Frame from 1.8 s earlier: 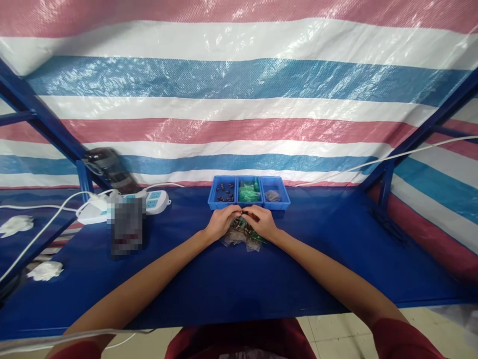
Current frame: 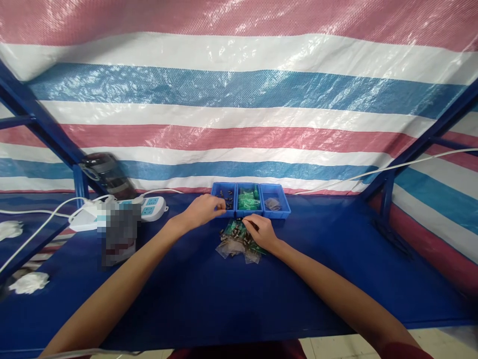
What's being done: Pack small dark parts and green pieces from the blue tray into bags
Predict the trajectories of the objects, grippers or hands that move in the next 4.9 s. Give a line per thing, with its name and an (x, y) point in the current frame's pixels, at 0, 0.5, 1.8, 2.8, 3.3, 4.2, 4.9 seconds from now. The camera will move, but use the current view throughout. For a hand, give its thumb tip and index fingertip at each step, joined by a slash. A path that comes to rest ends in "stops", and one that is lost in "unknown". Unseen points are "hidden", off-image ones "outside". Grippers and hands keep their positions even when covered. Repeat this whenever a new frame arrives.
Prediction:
small dark and green part: hidden (226, 224) (242, 220) (243, 219) (245, 219) (240, 215) (241, 218)
left hand: (225, 211)/(224, 212) (219, 229)/(220, 233) (238, 223)/(240, 223) (240, 222)/(243, 223) (242, 224)/(244, 218) (238, 222)/(240, 215) (238, 223)/(239, 217)

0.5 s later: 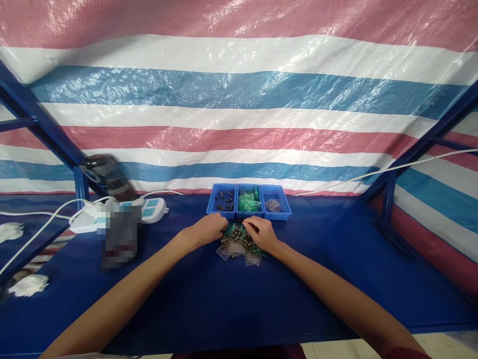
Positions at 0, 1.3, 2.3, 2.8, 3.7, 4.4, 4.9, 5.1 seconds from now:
small dark and green part: (226, 225) (242, 222) (243, 221) (245, 221) (240, 217) (241, 220) stops
left hand: (219, 231)/(220, 235) (238, 225)/(240, 225) (240, 224)/(243, 225) (242, 226)/(244, 220) (238, 224)/(240, 217) (238, 225)/(239, 219) (237, 225)/(238, 226) (237, 225)/(238, 226)

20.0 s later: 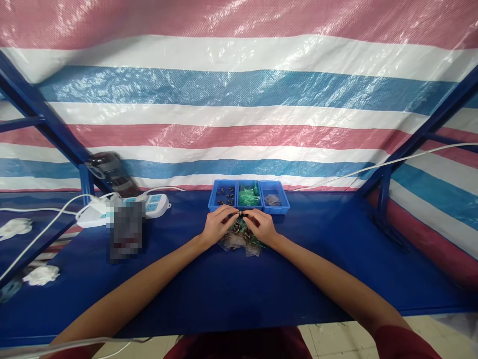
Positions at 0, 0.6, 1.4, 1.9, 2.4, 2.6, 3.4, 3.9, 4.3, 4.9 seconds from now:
small dark and green part: (240, 212) (225, 191) hidden hidden hidden hidden hidden hidden hidden hidden
small dark and green part: hidden hidden hidden hidden hidden hidden (237, 220) (244, 213) stops
left hand: (236, 216)/(239, 212) (224, 191)/(224, 193) (238, 218)/(233, 221) (235, 228)/(236, 227) (235, 226)/(235, 227) (235, 225)/(235, 227) (236, 226)/(236, 227) (242, 212)/(241, 212) (243, 211)/(242, 211) (242, 216)/(242, 216)

